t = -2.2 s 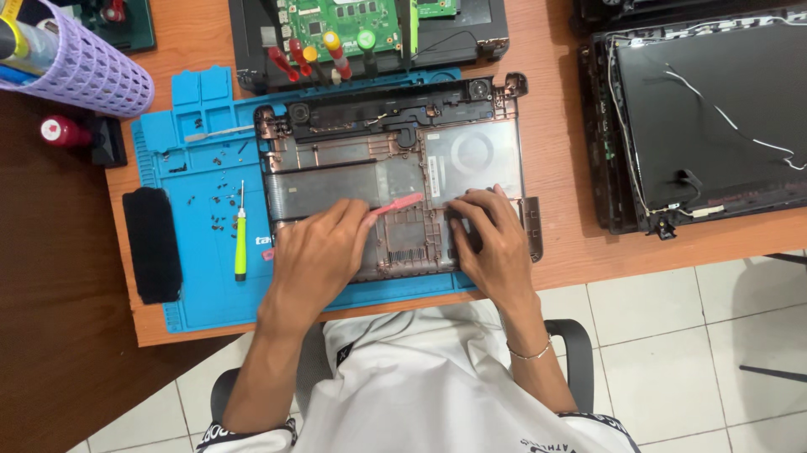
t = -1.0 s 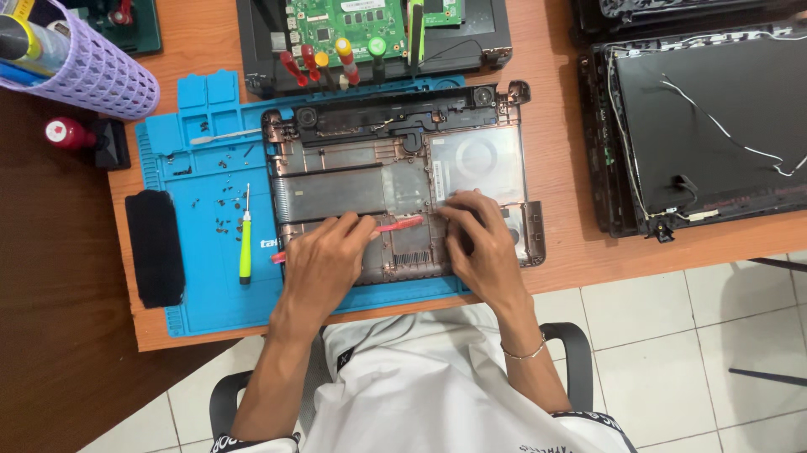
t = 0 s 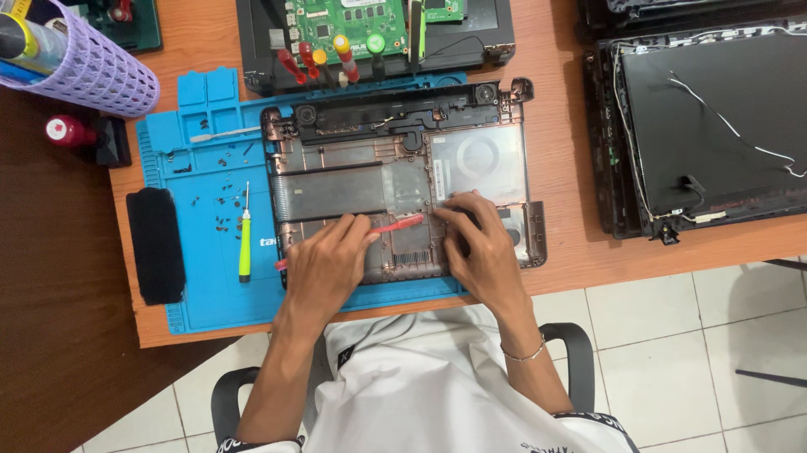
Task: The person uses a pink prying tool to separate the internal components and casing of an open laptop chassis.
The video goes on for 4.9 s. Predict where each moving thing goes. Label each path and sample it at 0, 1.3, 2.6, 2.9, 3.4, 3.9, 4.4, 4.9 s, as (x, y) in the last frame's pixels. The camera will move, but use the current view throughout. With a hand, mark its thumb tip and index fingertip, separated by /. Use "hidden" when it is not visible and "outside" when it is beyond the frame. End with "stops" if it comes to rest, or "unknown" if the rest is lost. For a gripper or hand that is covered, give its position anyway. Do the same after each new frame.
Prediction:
pink toothbrush-like tool: (382, 230) (372, 235) (381, 232) (381, 233) (388, 216) (382, 205) (386, 199) (390, 215)
left hand: (376, 234)/(360, 234) (367, 238)/(351, 239) (375, 236)/(360, 238) (374, 236)/(359, 239) (377, 225)/(373, 226) (365, 212)/(365, 212) (374, 209)/(367, 210) (372, 222)/(375, 217)

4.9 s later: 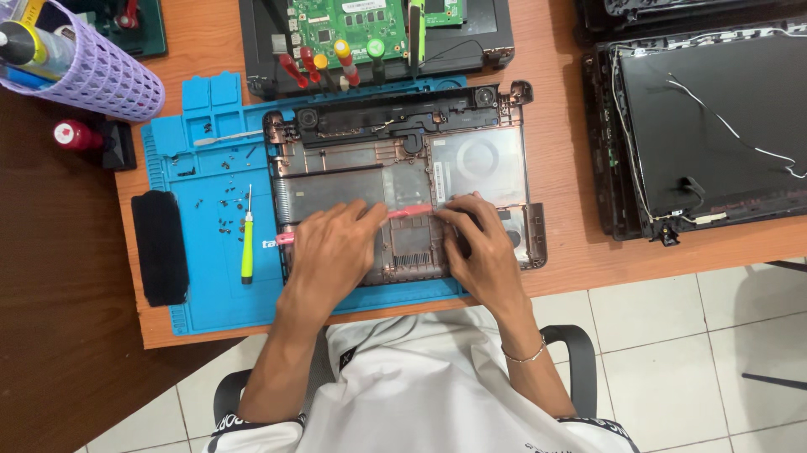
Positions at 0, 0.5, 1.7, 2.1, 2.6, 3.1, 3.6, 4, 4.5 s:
pink toothbrush-like tool: (391, 215) (396, 215) (371, 222) (364, 233) (362, 239) (357, 235) (353, 239) (353, 249) (346, 248)
left hand: (373, 222)/(376, 217) (378, 223)/(381, 218) (356, 229)/(353, 226) (350, 240)/(348, 235) (353, 243)/(344, 243) (348, 242)/(339, 243) (341, 245)/(333, 248) (339, 258)/(334, 257) (336, 253)/(328, 255)

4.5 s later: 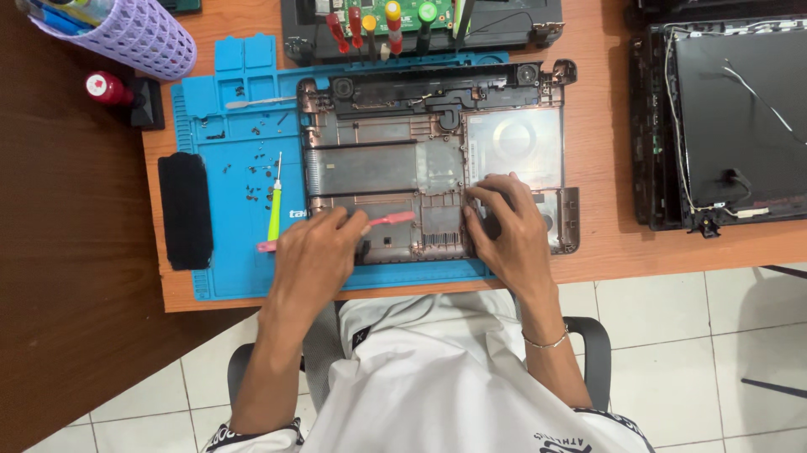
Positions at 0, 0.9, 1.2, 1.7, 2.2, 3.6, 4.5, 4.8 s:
pink toothbrush-like tool: (373, 223) (379, 248) (371, 215) (372, 255) (369, 256) (383, 260) (380, 270) (354, 267)
left hand: (362, 227)/(354, 229) (366, 255)/(360, 255) (361, 222)/(353, 224) (361, 261)/(357, 261) (360, 263)/(354, 262) (374, 269)/(363, 270) (368, 276)/(357, 278) (342, 276)/(339, 270)
right hand: (468, 208)/(471, 190) (467, 209)/(470, 190) (462, 216)/(466, 192) (460, 219)/(464, 194) (459, 218)/(457, 197) (459, 222)/(436, 203) (463, 214)/(446, 199) (430, 220)/(421, 204)

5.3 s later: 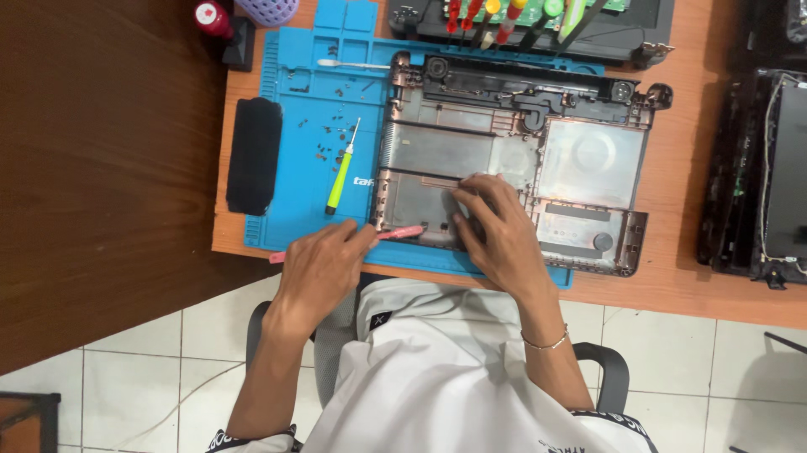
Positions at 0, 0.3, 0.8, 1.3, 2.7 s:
pink toothbrush-like tool: (381, 235) (369, 235) (354, 231) (361, 233) (378, 222)
left hand: (369, 243)/(363, 241) (355, 245)/(351, 241) (338, 242)/(335, 242) (351, 242)/(343, 247) (379, 229)/(368, 235)

